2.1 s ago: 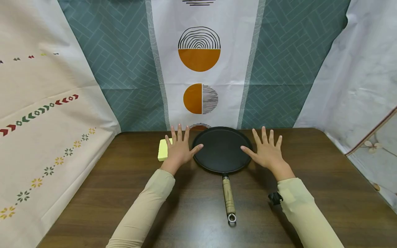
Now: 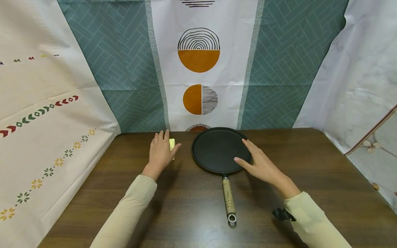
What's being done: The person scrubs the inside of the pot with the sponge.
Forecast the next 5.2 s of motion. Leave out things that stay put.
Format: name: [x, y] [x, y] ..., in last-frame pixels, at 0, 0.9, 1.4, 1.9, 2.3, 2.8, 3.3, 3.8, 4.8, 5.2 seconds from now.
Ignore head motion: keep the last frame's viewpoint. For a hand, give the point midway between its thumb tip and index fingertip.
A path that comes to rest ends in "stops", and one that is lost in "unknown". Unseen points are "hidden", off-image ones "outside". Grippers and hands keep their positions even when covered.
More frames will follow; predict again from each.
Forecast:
yellow sponge: [169, 149] [169, 149] [167, 148] [168, 147] [168, 146] [173, 144] [186, 141] [200, 141] [211, 144] [213, 146]
left hand: [171, 137] [168, 145] [170, 146] [171, 147] [172, 146] [176, 144] [188, 142] [203, 143] [213, 147] [214, 150]
right hand: [237, 149] [231, 168] [228, 180] [226, 186] stops

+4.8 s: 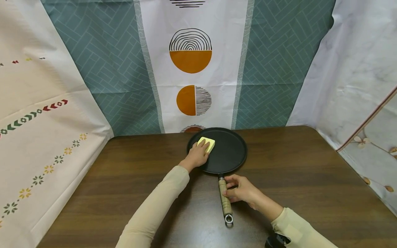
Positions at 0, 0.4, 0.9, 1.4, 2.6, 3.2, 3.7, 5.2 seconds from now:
yellow sponge: [205, 145] [207, 147] [212, 151] [219, 156] [232, 158] [236, 153] [236, 149] [229, 138]
left hand: [208, 147] [209, 150] [213, 155] [219, 161] [232, 163] [237, 158] [239, 152] [232, 140]

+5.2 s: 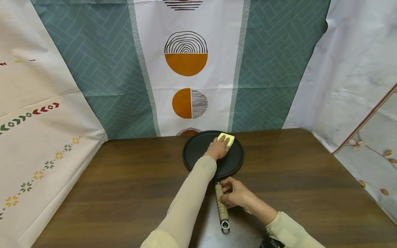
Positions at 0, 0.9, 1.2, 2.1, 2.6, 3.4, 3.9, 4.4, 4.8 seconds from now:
yellow sponge: [225, 141] [213, 138] [209, 138] [205, 139] [201, 140] [199, 142] [200, 144] [200, 147] [201, 150]
left hand: [228, 143] [216, 139] [212, 139] [207, 140] [203, 141] [201, 144] [201, 147] [201, 150] [202, 154]

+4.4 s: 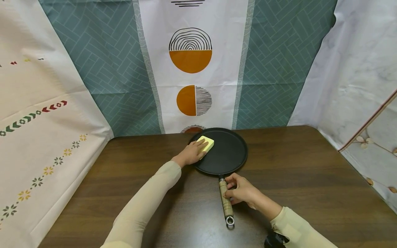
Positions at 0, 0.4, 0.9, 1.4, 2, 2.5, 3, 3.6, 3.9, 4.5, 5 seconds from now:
yellow sponge: [204, 144] [206, 147] [208, 150] [211, 153] [219, 157] [221, 155] [218, 152] [211, 146] [209, 143] [207, 141] [208, 140]
left hand: [206, 148] [207, 151] [209, 154] [213, 158] [221, 161] [223, 160] [220, 156] [213, 149] [211, 145] [211, 142] [211, 140]

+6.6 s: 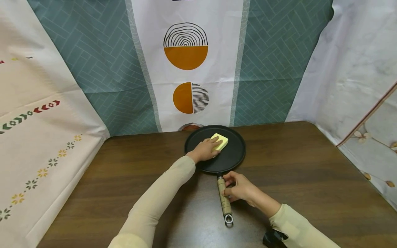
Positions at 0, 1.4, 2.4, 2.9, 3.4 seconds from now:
yellow sponge: [218, 143] [228, 153] [215, 147] [190, 139] [168, 144]
left hand: [220, 146] [229, 159] [215, 151] [192, 141] [171, 144]

